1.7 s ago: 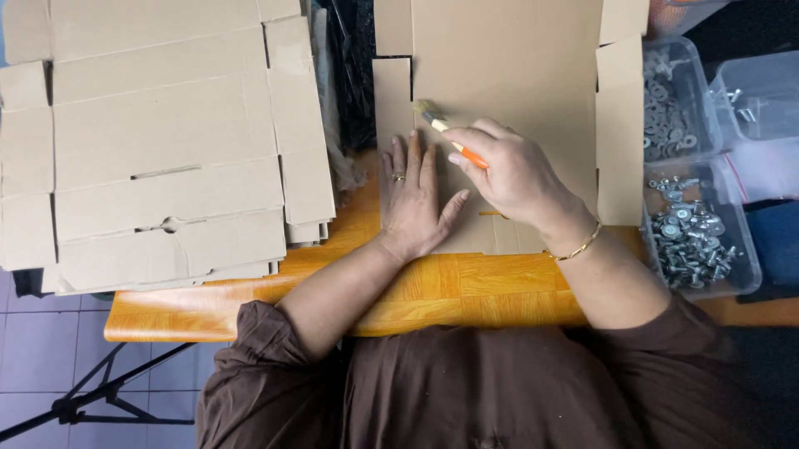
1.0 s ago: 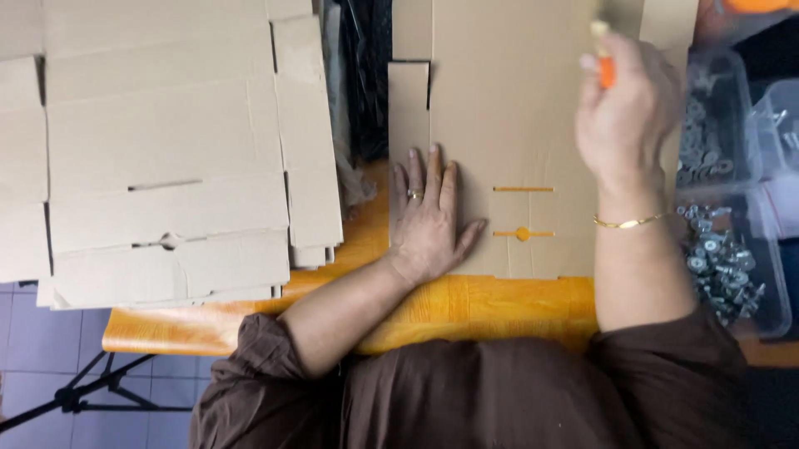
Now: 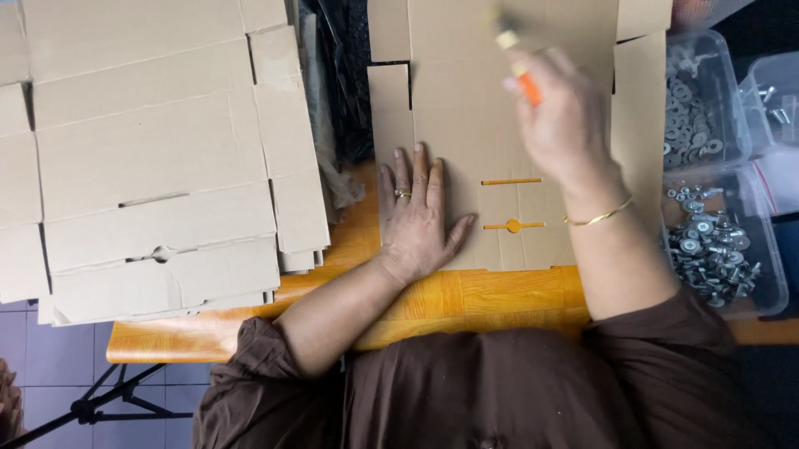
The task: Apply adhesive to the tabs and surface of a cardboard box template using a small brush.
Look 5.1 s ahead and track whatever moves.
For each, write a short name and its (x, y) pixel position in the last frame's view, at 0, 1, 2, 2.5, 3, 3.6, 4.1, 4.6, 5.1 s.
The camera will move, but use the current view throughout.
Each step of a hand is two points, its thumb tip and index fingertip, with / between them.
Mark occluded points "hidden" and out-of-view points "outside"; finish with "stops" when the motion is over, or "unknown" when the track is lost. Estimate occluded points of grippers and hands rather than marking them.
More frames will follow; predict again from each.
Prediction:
small brush with orange handle: (516, 57) (612, 212) (599, 252) (604, 281) (604, 253) (605, 241) (543, 192) (429, 165) (484, 77)
left hand: (473, 217)/(437, 160) (472, 216)/(436, 159) (450, 214)/(427, 176) (445, 207)/(431, 172) (449, 209)/(433, 169) (452, 212)/(434, 168) (451, 207)/(419, 161) stops
right hand: (517, 86)/(514, 58) (605, 220)/(615, 214) (591, 259)/(604, 247) (597, 292)/(603, 280) (592, 267)/(602, 255) (587, 248)/(597, 240) (531, 201)/(541, 193) (422, 162)/(425, 153) (479, 91)/(487, 78)

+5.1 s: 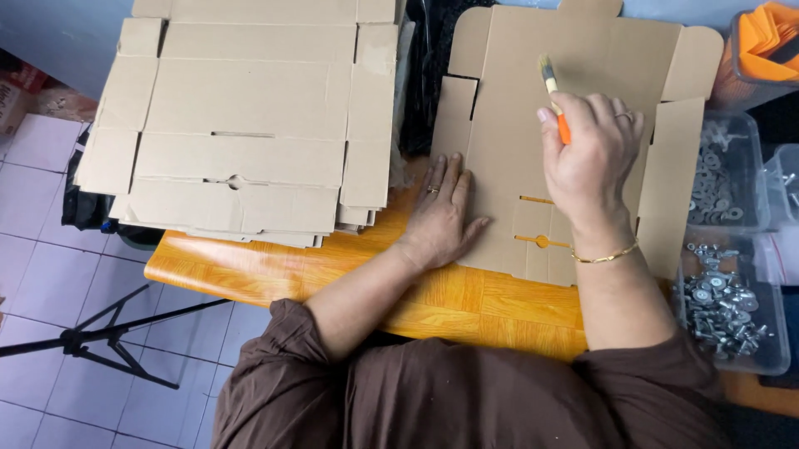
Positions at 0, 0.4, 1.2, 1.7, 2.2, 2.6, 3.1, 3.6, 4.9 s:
small brush with orange handle: (554, 99) (640, 94) (547, 133) (651, 128) (663, 123) (600, 146) (584, 133) (623, 108) (663, 255)
left hand: (488, 219)/(467, 171) (499, 186)/(479, 156) (469, 121)/(477, 111) (488, 133)/(482, 114) (505, 153)/(492, 113) (506, 153)/(492, 110) (510, 161)/(497, 114) (517, 166)/(498, 113) (499, 201)/(488, 138)
right hand: (547, 109)/(556, 100) (625, 98)/(631, 97) (525, 153)/(525, 140) (645, 124)/(644, 126) (659, 114)/(657, 121) (621, 124)/(611, 138) (592, 128)/(591, 128) (605, 126)/(605, 117) (641, 242)/(646, 245)

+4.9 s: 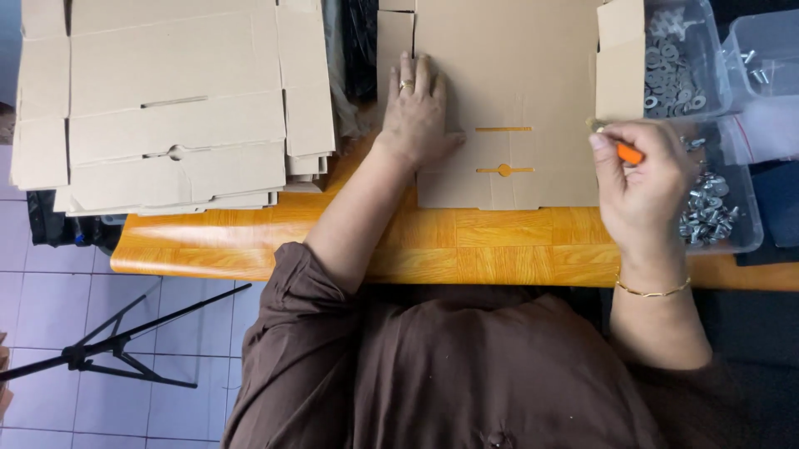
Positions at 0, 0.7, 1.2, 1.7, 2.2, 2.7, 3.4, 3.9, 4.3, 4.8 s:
small brush with orange handle: (615, 143) (485, 200) (516, 116) (490, 56) (507, 67) (488, 177) (550, 119) (636, 138) (652, 157) (715, 212)
left hand: (460, 135)/(438, 70) (462, 168)/(446, 118) (464, 164)/(447, 116) (465, 165)/(448, 117) (465, 165)/(448, 117) (466, 158)/(448, 120) (461, 156)/(447, 115) (469, 172)/(447, 116) (476, 211)/(458, 125) (470, 165)/(466, 165)
right hand: (593, 134)/(599, 137) (473, 208)/(471, 202) (516, 110)/(515, 104) (480, 47)/(485, 48) (504, 55)/(506, 59) (483, 162)/(484, 163) (539, 131)/(541, 122) (635, 134)/(635, 133) (654, 135)/(650, 143) (736, 179)/(713, 198)

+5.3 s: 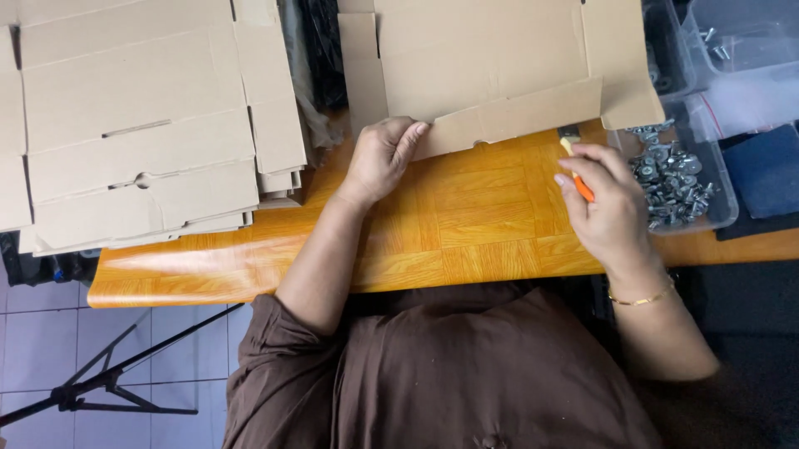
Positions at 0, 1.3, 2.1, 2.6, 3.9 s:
small brush with orange handle: (576, 166) (620, 167) (442, 184) (440, 148) (485, 105)
left hand: (424, 125)/(411, 146) (443, 155)/(426, 164) (418, 131)/(421, 108) (408, 123)/(418, 102) (406, 127)/(400, 92)
right hand: (565, 172)/(565, 158) (614, 172)/(612, 175) (431, 189)/(433, 183) (427, 164)/(432, 160) (477, 105)/(485, 103)

